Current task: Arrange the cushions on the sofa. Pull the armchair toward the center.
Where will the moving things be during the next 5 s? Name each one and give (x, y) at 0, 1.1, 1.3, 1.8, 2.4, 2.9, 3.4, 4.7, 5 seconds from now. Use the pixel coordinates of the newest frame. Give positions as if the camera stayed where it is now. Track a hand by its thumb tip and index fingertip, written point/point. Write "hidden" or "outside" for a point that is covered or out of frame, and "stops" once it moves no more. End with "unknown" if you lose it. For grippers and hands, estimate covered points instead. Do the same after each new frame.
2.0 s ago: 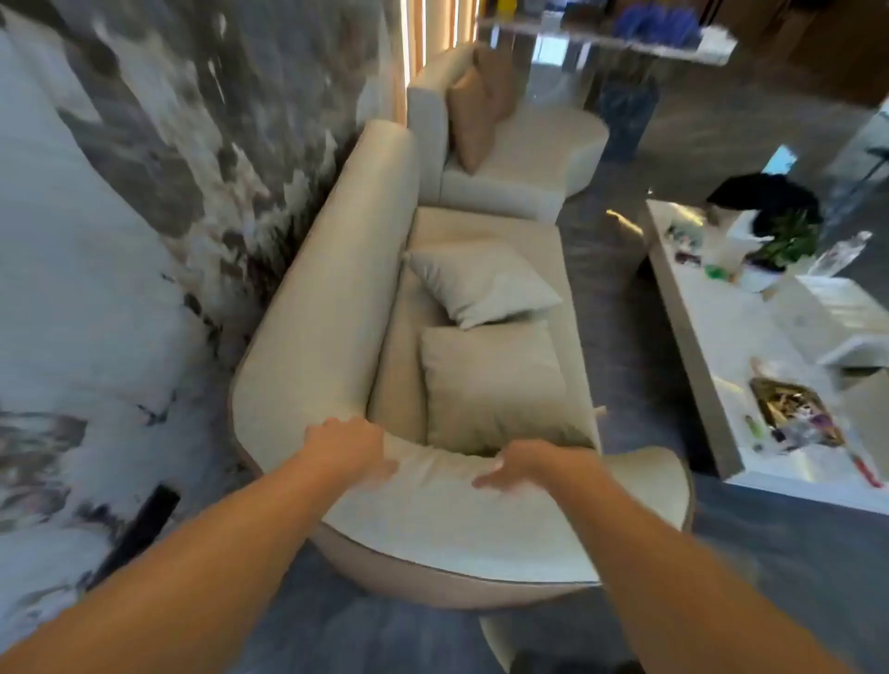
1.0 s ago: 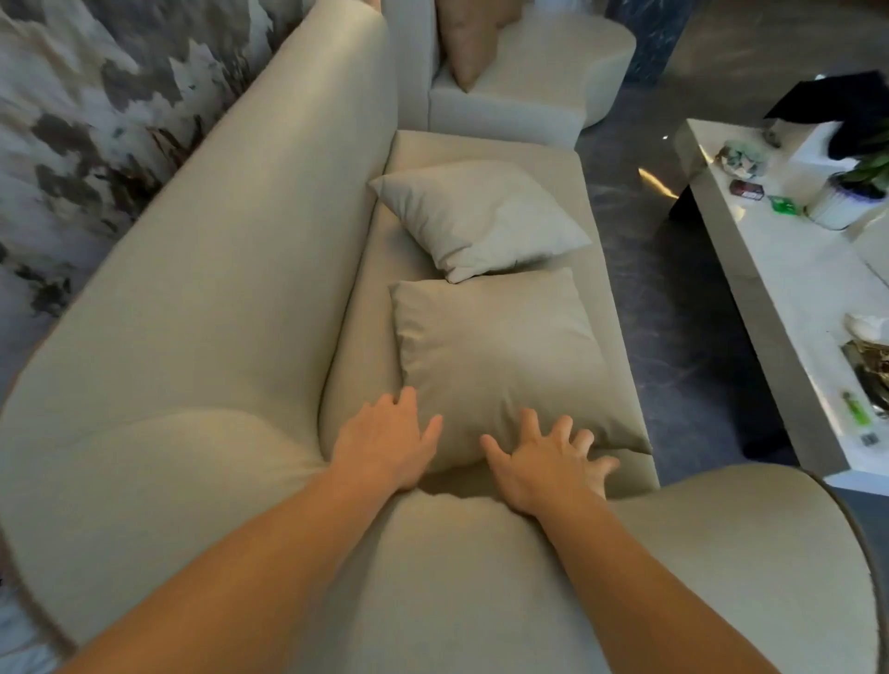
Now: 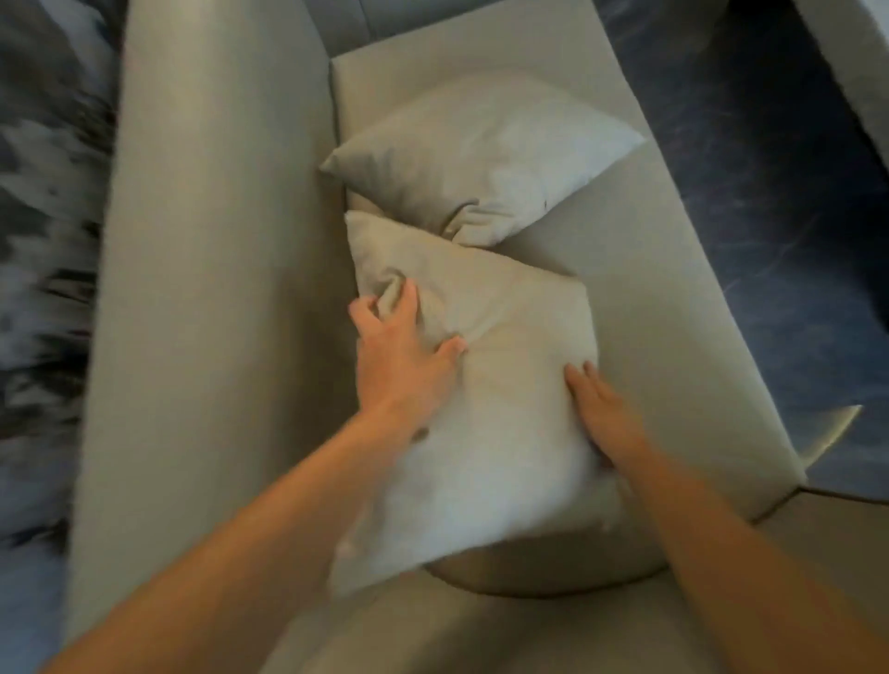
beige square cushion: (472, 403) (315, 189) stops
beige square cushion: (483, 153) (487, 187) (477, 194) (387, 76) (242, 43) (250, 99) stops
left hand: (464, 334)/(413, 279) (438, 128)/(407, 119) (438, 114)/(405, 130) outside (258, 135)/(245, 70) (216, 427)/(174, 380) outside (167, 537)/(134, 482) (154, 466)/(130, 420)
right hand: (569, 367)/(583, 361) (491, 173)/(532, 176) (482, 177)/(531, 187) (430, 67)/(454, 82) (304, 110)/(319, 108) (463, 470)/(450, 446) outside (301, 645)/(360, 520) (283, 547)/(347, 449)

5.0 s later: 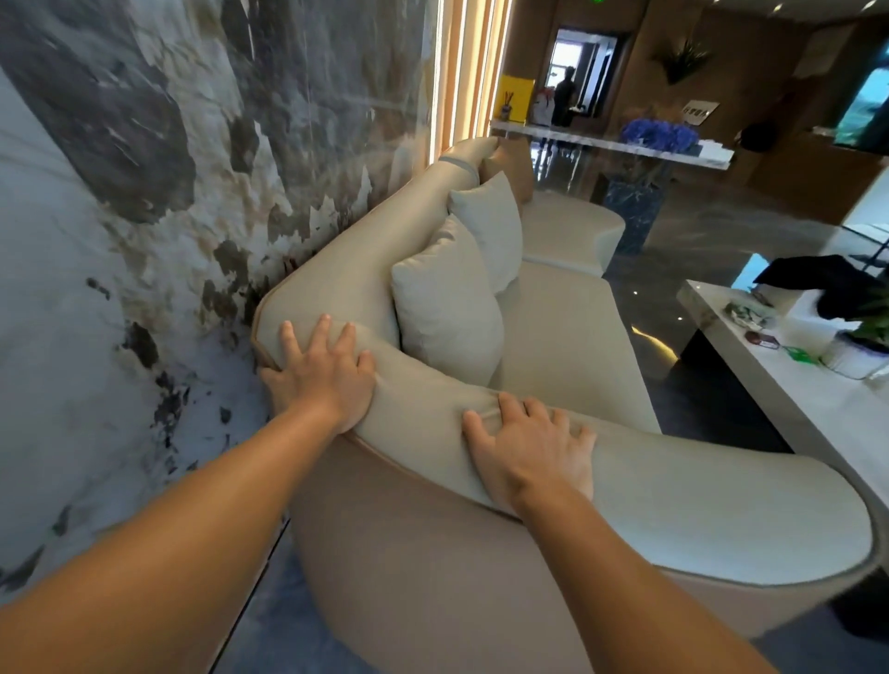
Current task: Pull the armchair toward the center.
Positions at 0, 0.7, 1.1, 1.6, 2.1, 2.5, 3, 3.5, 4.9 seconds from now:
curved cream sofa section: (507, 389) (522, 371) (516, 369) (528, 404) stops
left hand: (364, 347)/(348, 322) (374, 332)/(357, 313) (379, 326)/(362, 308) (394, 343)/(379, 333) unknown
right hand: (470, 410)/(500, 396) (607, 430)/(608, 403) (610, 418)/(611, 392) (614, 429)/(617, 409) unknown

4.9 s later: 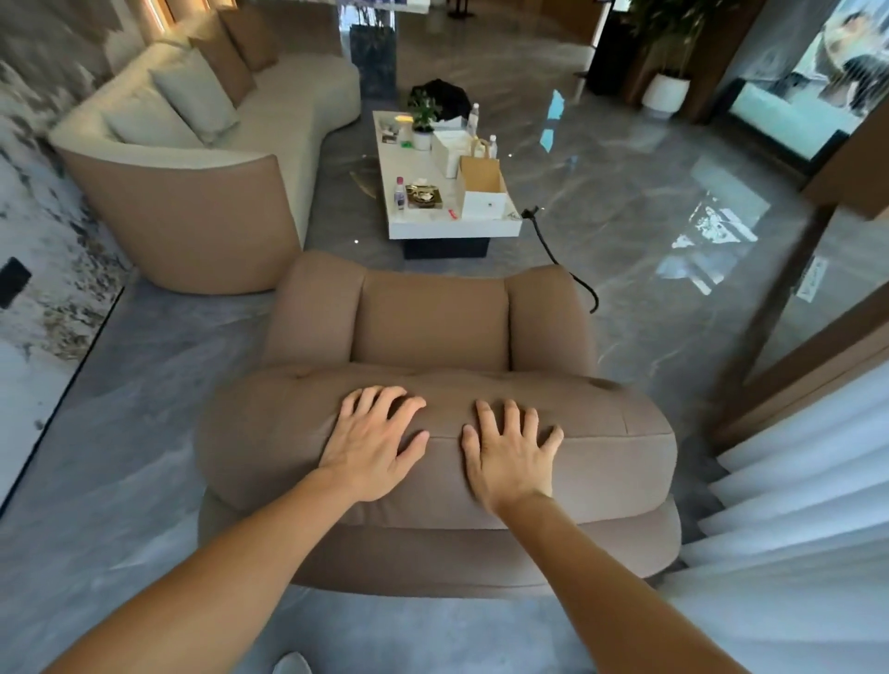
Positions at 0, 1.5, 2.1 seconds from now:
brown leather armchair: (438, 410) (326, 358) (336, 302)
left hand: (421, 432)/(417, 406) (156, 215)/(180, 212) (228, 150)/(249, 156)
right hand: (470, 427)/(483, 402) (140, 227)/(188, 240) (209, 163)/(236, 179)

